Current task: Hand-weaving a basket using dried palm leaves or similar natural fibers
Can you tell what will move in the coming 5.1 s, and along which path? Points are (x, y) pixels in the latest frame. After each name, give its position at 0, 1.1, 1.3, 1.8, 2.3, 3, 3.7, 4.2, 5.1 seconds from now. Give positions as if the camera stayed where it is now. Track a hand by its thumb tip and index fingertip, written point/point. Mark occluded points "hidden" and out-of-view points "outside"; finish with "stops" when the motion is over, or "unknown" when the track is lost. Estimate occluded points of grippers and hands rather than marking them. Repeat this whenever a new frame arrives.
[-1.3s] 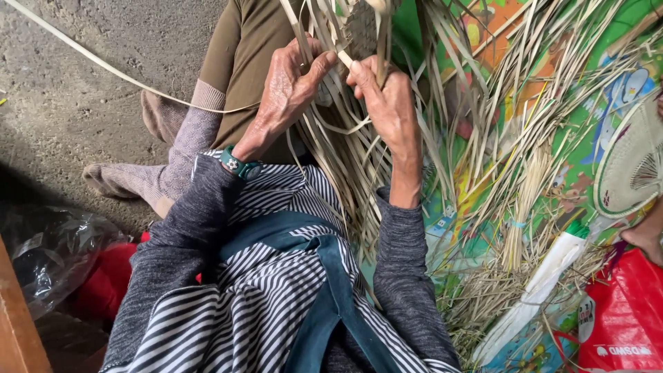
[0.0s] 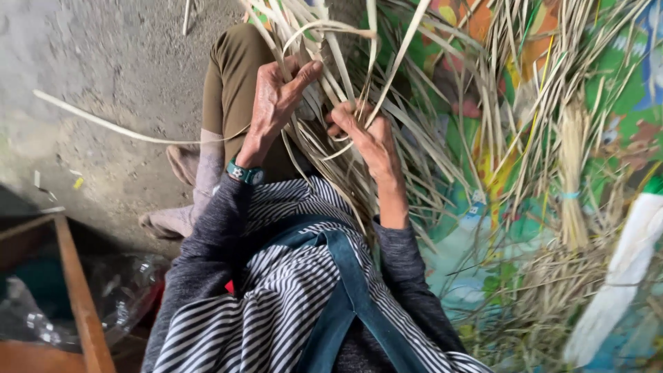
partly woven palm-leaf basket: (334, 64) (352, 70) (347, 76) (334, 78) (331, 79) (337, 76) (332, 79) (333, 76) (345, 65)
left hand: (318, 68)/(318, 80) (333, 80)/(327, 92) (336, 78)/(319, 94) (304, 43)/(298, 37) unknown
right hand: (339, 117)/(337, 113) (276, 141)/(339, 77) (294, 143)/(348, 86) (339, 151)/(348, 128) (345, 147)/(347, 133) (336, 143)/(370, 113) (319, 120)/(346, 130) (315, 126)/(331, 118) (348, 79)/(340, 63)

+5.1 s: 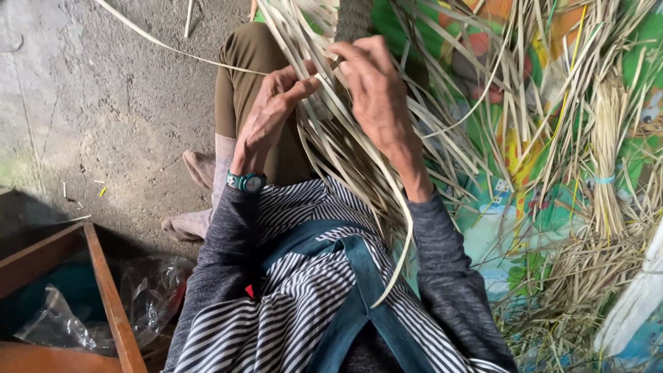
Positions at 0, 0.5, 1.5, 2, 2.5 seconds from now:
partly woven palm-leaf basket: (340, 50) (330, 28) (336, 37) (331, 42) (336, 34)
left hand: (314, 83)/(315, 86) (312, 66)/(303, 46) (309, 72)/(308, 71) (306, 61)/(298, 48) (287, 88)/(251, 54)
right hand: (344, 64)/(333, 48) (329, 59)/(309, 30) (237, 129)/(235, 113) (242, 323)/(215, 277) (304, 42)/(294, 28)

